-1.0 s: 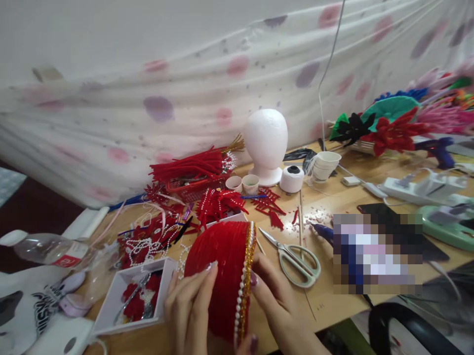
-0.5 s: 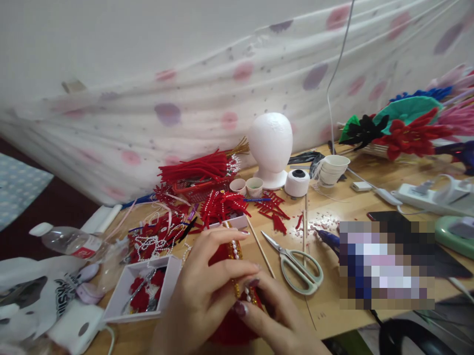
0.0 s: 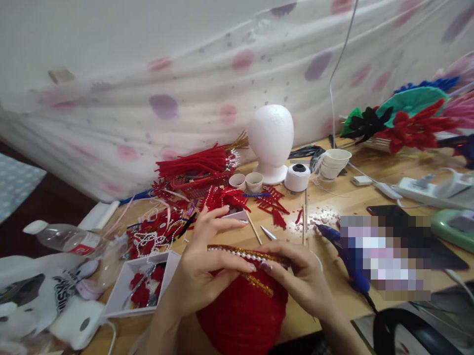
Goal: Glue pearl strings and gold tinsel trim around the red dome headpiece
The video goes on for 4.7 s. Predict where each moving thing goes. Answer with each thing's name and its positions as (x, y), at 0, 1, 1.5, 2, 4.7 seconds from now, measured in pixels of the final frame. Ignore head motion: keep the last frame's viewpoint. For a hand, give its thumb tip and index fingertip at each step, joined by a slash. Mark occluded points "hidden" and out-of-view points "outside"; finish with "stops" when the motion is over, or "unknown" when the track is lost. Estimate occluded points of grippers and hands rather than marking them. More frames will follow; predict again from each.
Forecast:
red dome headpiece with pearl and gold trim: (241, 304) (255, 286) (249, 292) (247, 289) (250, 305)
left hand: (239, 256)/(252, 271) (234, 239)/(243, 240) (226, 240)/(250, 229) (225, 238)/(239, 235) (223, 225)/(239, 230)
right hand: (260, 262)/(253, 258) (346, 311)/(338, 309) (338, 252)/(338, 255) unknown

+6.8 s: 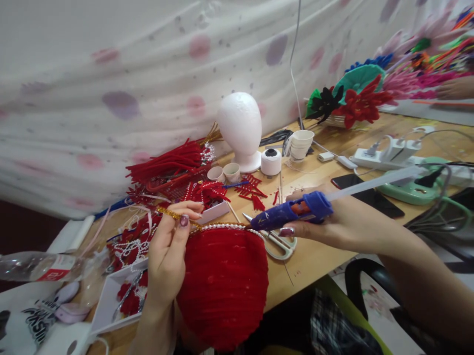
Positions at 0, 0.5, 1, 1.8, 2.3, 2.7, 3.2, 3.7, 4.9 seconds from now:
blue hot glue gun: (296, 212) (295, 216) (311, 198) (299, 202) (305, 209) (297, 209) stops
left hand: (186, 216)/(198, 220) (180, 218)/(191, 223) (182, 217)/(194, 219) (185, 218)/(198, 217) (188, 219)/(200, 218) (189, 219)/(204, 220) (191, 224)/(205, 216) stops
right hand: (277, 228)/(279, 226) (277, 229)/(290, 232) (293, 204)/(299, 215) (295, 203)/(296, 202) (301, 213)/(299, 211) (311, 280)/(317, 283) (240, 215)/(232, 220) (237, 218)/(230, 217) (256, 220)/(253, 230)

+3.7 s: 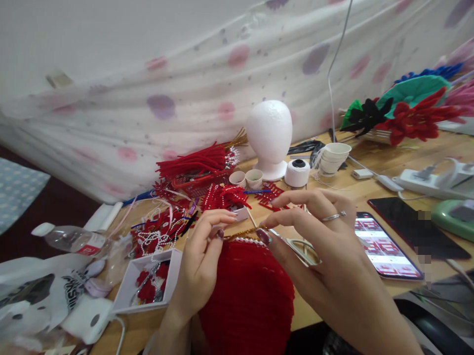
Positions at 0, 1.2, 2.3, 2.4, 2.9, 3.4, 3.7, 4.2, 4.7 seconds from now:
red dome headpiece with pearl and gold trim: (246, 294) (244, 294) (246, 297) (246, 297) (246, 297) (244, 299) (244, 299) (239, 298) (235, 274)
left hand: (219, 229)/(235, 223) (218, 230)/(233, 225) (222, 229)/(235, 221) (222, 229)/(235, 220) (225, 231)/(236, 224) (225, 231)/(234, 222) (224, 230)/(233, 223) (233, 226)/(240, 221) (241, 210)/(244, 209)
right hand: (274, 230)/(266, 228) (286, 234)/(282, 244) (294, 255)/(289, 264) (294, 257)/(290, 265) (291, 259)/(286, 266) (279, 257)/(286, 268) (277, 258)/(290, 259) (286, 256)/(292, 257) (277, 233)/(281, 228)

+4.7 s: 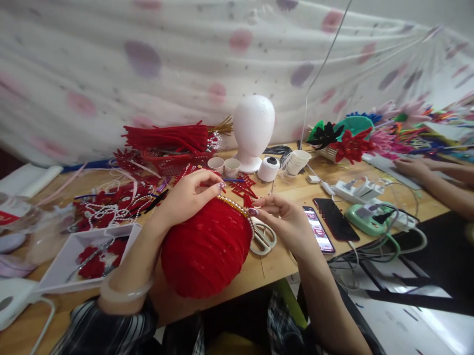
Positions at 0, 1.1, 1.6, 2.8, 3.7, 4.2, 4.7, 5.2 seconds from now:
red dome headpiece with pearl and gold trim: (207, 243) (203, 245) (201, 248) (200, 227) (186, 218) (191, 214) stops
wooden stick: (234, 205) (234, 205) (234, 205) (234, 205) (252, 202) (198, 214) (195, 220) (197, 216)
left hand: (223, 185)/(224, 186) (220, 188)/(222, 188) (214, 181)/(216, 183) (186, 244)/(176, 213) (150, 241)/(129, 205) (189, 238)/(150, 201) (178, 240)/(168, 214) (177, 239)/(165, 215)
right hand: (250, 209)/(253, 208) (246, 215)/(257, 215) (251, 230)/(257, 237) (245, 224)/(244, 235) (273, 236)/(268, 242) (239, 215)/(241, 221) (235, 220)/(236, 226) (236, 218)/(238, 224)

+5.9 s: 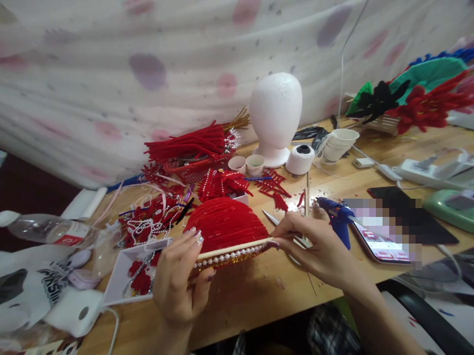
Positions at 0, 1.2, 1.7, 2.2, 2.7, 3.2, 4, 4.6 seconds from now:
wooden stick: (233, 249) (234, 253) (235, 258) (237, 241) (230, 255) (232, 254) (244, 254) (255, 211)
left hand: (209, 265)/(206, 239) (211, 271)/(200, 242) (214, 272)/(205, 246) (202, 264)/(169, 235) (204, 266)/(173, 235) (202, 266)/(176, 236) (231, 280)/(205, 237) (221, 263)/(229, 250)
right hand: (273, 236)/(277, 245) (279, 239)/(277, 250) (281, 236)/(281, 256) (280, 228)/(284, 240) (270, 245)/(280, 251) (272, 236)/(281, 250) (281, 238)/(294, 252) (277, 213)/(287, 228)

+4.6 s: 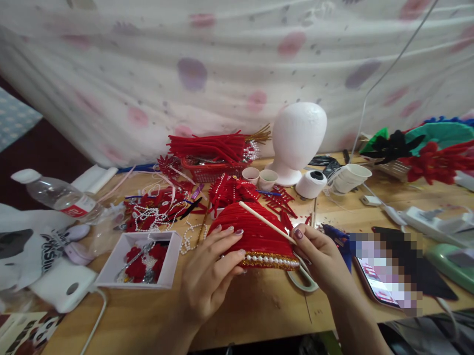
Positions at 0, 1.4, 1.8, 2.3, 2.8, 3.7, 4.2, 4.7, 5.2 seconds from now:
red dome headpiece with pearl and gold trim: (250, 237) (236, 253) (234, 253) (233, 256) (250, 259) (245, 247) (267, 237) stops
wooden stick: (268, 223) (241, 235) (236, 233) (247, 220) (292, 220) (340, 196) (357, 215) (355, 218) (342, 213)
left hand: (237, 266)/(246, 255) (201, 248)/(213, 234) (213, 251)/(226, 237) (227, 252)/(246, 242) (226, 239)/(233, 229) (247, 247)/(254, 239) (274, 259)/(289, 267) (281, 261)/(287, 268) (204, 237)/(171, 218)
right hand: (292, 230)/(296, 247) (256, 266)/(253, 251) (256, 264)/(253, 259) (249, 265)/(256, 254) (276, 244)/(276, 233) (316, 234)/(292, 241) (330, 266)/(294, 270) (336, 264)/(303, 268) (341, 255)/(327, 278)

